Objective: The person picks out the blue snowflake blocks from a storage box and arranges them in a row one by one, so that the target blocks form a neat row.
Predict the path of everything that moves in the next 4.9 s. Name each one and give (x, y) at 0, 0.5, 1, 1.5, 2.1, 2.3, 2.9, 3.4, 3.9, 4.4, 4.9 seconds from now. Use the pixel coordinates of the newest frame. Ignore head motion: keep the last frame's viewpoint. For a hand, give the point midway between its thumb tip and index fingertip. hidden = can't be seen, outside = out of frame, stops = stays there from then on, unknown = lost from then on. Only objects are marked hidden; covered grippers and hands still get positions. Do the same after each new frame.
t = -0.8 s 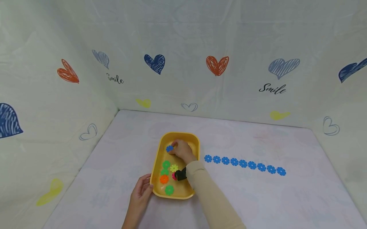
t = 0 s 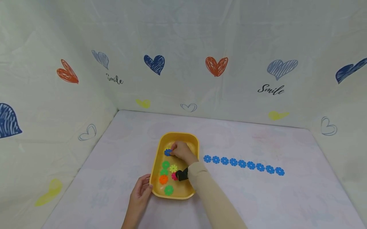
blue snowflake block: (168, 153) (170, 154) (177, 155) (196, 156) (224, 158) (232, 160) (259, 166) (280, 172) (291, 175) (291, 173) (290, 172)
right hand: (168, 154) (170, 155) (178, 155) (197, 156) (226, 158) (234, 160) (263, 166) (287, 173) (299, 177) stops

